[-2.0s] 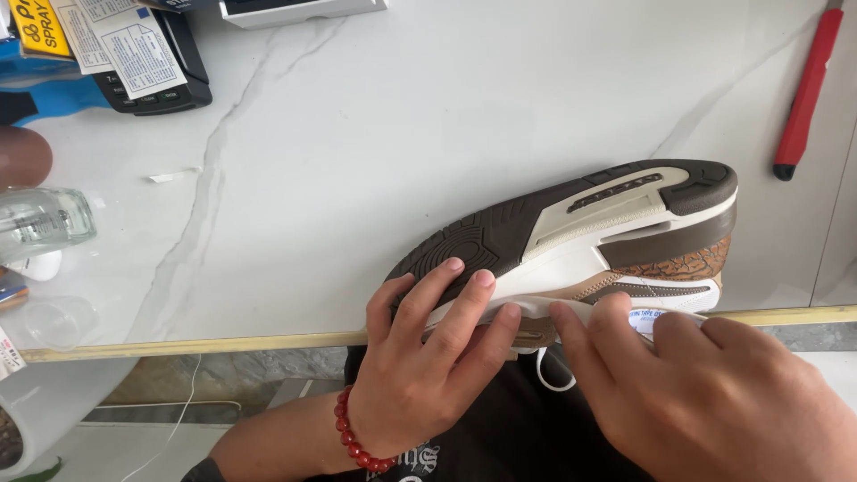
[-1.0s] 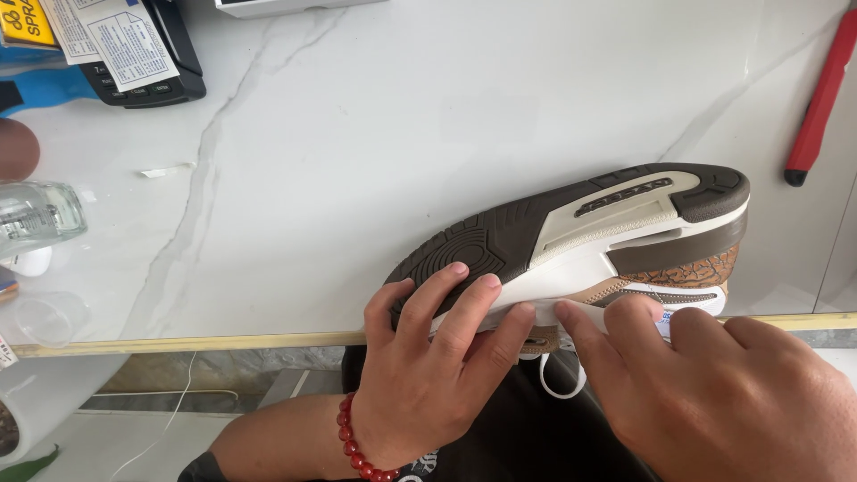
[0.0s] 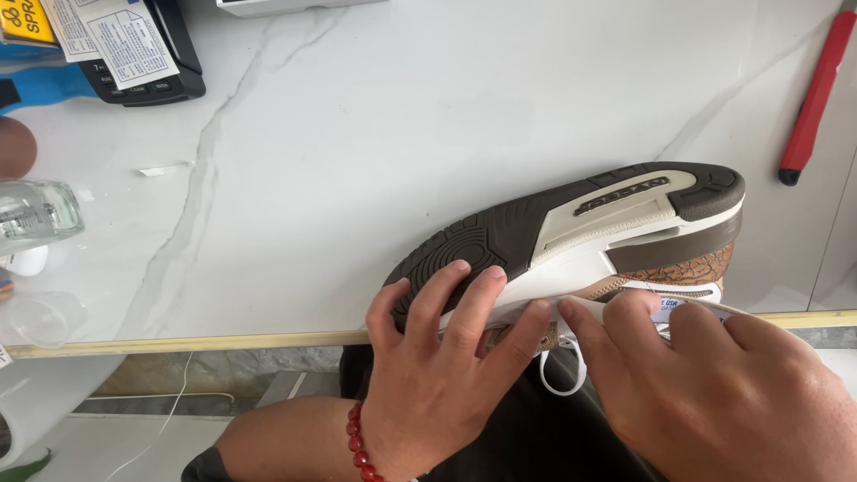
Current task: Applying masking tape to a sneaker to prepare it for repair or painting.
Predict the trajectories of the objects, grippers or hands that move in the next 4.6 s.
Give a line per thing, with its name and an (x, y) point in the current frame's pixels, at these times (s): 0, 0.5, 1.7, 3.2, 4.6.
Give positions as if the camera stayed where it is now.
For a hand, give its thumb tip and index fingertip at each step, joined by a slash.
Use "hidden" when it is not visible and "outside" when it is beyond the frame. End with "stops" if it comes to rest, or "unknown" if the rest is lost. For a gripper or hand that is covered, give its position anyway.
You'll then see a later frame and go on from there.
left hand: (508, 328)/(543, 301) (520, 332)/(528, 308) (531, 331)/(559, 297) (537, 325)/(553, 292) (533, 328)/(553, 308)
right hand: (614, 333)/(606, 295) (617, 342)/(595, 293) (611, 336)/(630, 300) (609, 333)/(669, 330) (620, 340)/(684, 344)

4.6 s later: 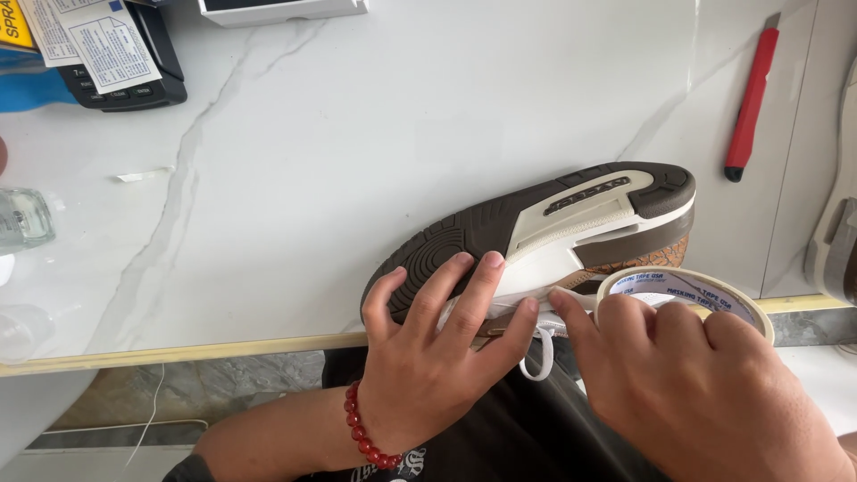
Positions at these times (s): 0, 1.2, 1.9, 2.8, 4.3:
white and brown sneaker: (533, 250) (525, 245) (526, 245) (515, 259) (520, 258)
roll of masking tape: (684, 311) (691, 309) (690, 299) (673, 332) (764, 303)
left hand: (515, 319)/(532, 296) (530, 307)/(536, 285) (523, 308)/(536, 286) (511, 313)/(516, 296) (515, 325)/(529, 306)
right hand: (596, 327)/(655, 327) (598, 328)/(656, 330) (613, 326)/(635, 302) (630, 362)/(582, 310) (674, 323)/(589, 292)

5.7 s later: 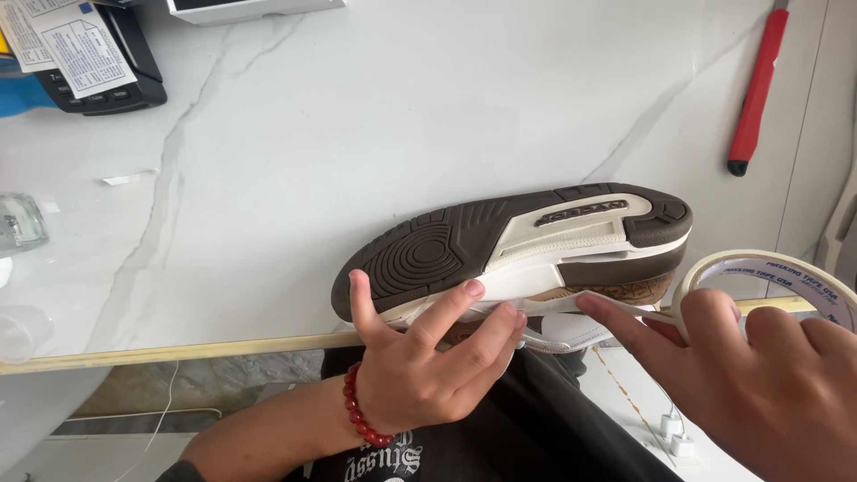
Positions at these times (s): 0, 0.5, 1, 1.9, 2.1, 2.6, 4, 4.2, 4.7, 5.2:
roll of masking tape: (770, 308) (769, 304) (768, 305) (787, 313) (772, 304) (764, 299) (757, 305) (758, 305) (747, 299) (745, 300)
left hand: (512, 331)/(509, 325) (527, 341)/(532, 328) (530, 344)/(524, 330) (517, 336)/(526, 320) (520, 334)/(526, 320) (521, 337)/(523, 324) (520, 334)/(520, 323) (521, 331)/(519, 325) (519, 337)/(511, 325) (534, 332)/(512, 331)

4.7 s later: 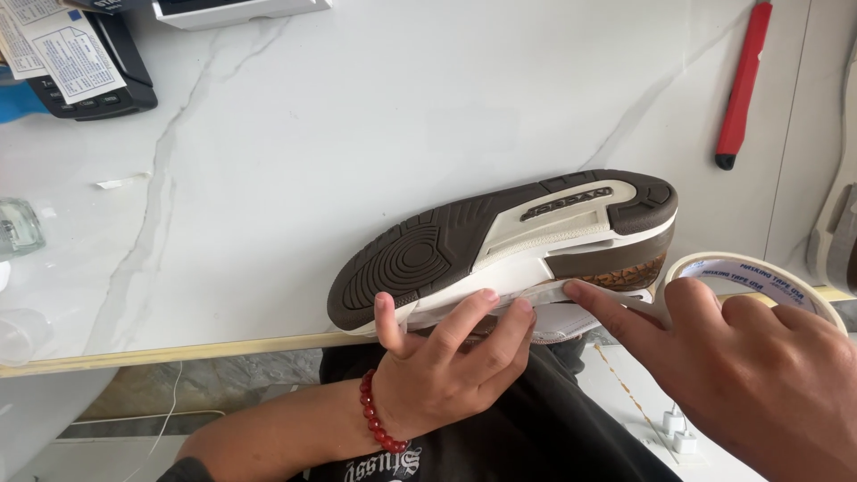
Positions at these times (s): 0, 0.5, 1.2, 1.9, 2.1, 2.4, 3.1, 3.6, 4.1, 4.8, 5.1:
roll of masking tape: (747, 300) (745, 300) (731, 302) (714, 301) (712, 300) (706, 296) (704, 299) (704, 302) (697, 293) (712, 279) (718, 273)
left hand: (520, 339)/(512, 327) (534, 333)/(513, 333) (521, 332)/(527, 319) (536, 324)/(525, 318) (526, 330)/(534, 310) (532, 327)/(533, 309) (505, 314)/(511, 288) (511, 309)/(533, 274) (514, 318)/(545, 274) (521, 317)/(560, 275) (521, 315)/(559, 273)
right hand: (664, 334)/(593, 288) (662, 329)/(592, 286) (654, 330)/(584, 288) (656, 337)/(582, 279) (659, 338)/(583, 281) (664, 337)/(584, 279) (654, 339)/(578, 284) (659, 338)/(581, 279) (655, 340)/(581, 278) (642, 329)/(580, 284) (646, 323)/(587, 289)

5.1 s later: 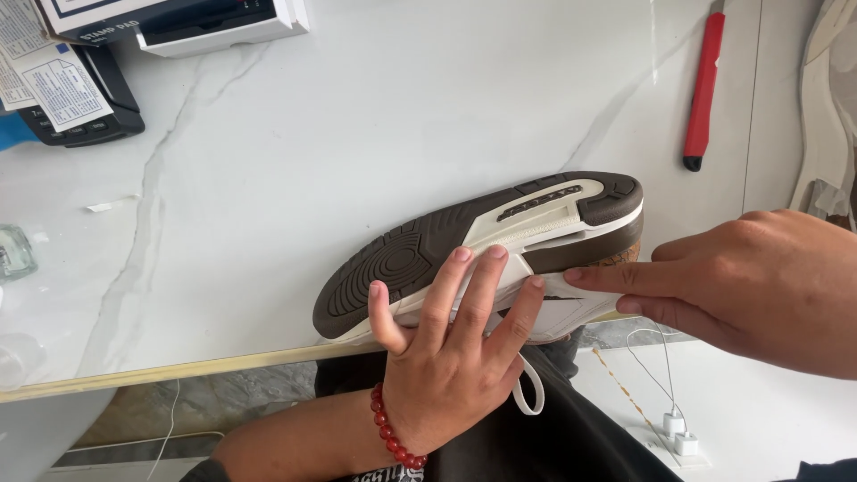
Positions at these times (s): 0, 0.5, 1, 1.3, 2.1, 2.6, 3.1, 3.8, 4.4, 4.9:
roll of masking tape: (697, 267) (708, 256) (715, 260) (707, 267) (693, 271) (692, 273) (712, 266) (698, 286) (717, 302) (693, 291)
left hand: (504, 318)/(537, 276) (502, 315)/(534, 276) (491, 317)/(504, 290) (497, 315)/(512, 285) (490, 320)/(496, 285) (534, 318)/(551, 269) (542, 324)/(565, 270) (526, 352)/(534, 295) (517, 341)/(537, 297) (517, 336)/(543, 298)
right hand: (627, 320)/(571, 288) (665, 304)/(581, 273) (660, 310)/(580, 278) (654, 317)/(581, 274) (655, 309)/(575, 271) (655, 312)/(574, 272) (671, 303)/(598, 268) (657, 321)/(583, 291) (660, 322)/(611, 304) (645, 321)/(599, 296)

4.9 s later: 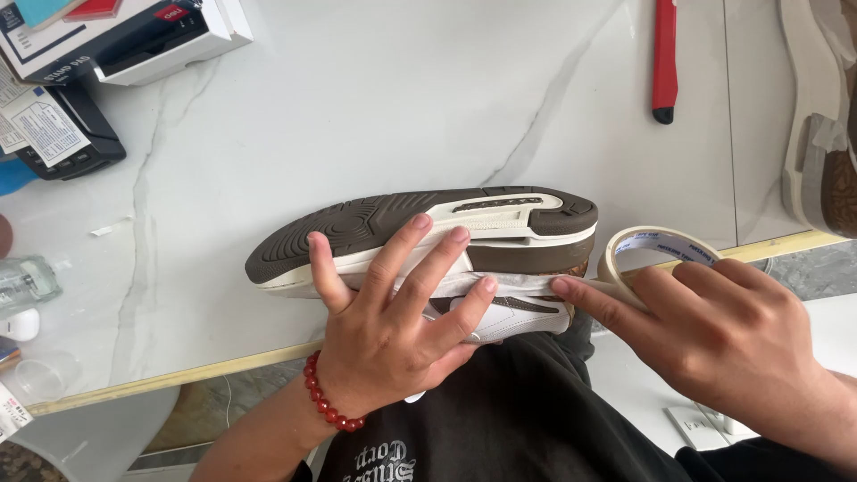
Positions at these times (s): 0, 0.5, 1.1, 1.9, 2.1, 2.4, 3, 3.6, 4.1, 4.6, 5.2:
roll of masking tape: (662, 266) (661, 263) (655, 263) (656, 264) (656, 267) (652, 263) (653, 268) (663, 270) (682, 262) (685, 257) (663, 260)
left hand: (485, 326)/(493, 285) (516, 331)/(521, 281) (520, 320)/(489, 276) (508, 321)/(494, 278) (499, 319)/(510, 281) (509, 324)/(484, 279) (516, 340)/(487, 280) (546, 329)/(531, 284) (544, 331)/(528, 286) (539, 330)/(526, 287) (547, 296)/(555, 212)
right hand: (619, 302)/(562, 280) (613, 303)/(556, 274) (608, 306)/(555, 278) (615, 304)/(554, 277) (615, 306)/(557, 280) (616, 303)/(551, 276) (617, 308)/(552, 278) (616, 309)/(560, 280) (622, 300)/(570, 277) (615, 290)/(572, 272) (609, 294)/(593, 260)

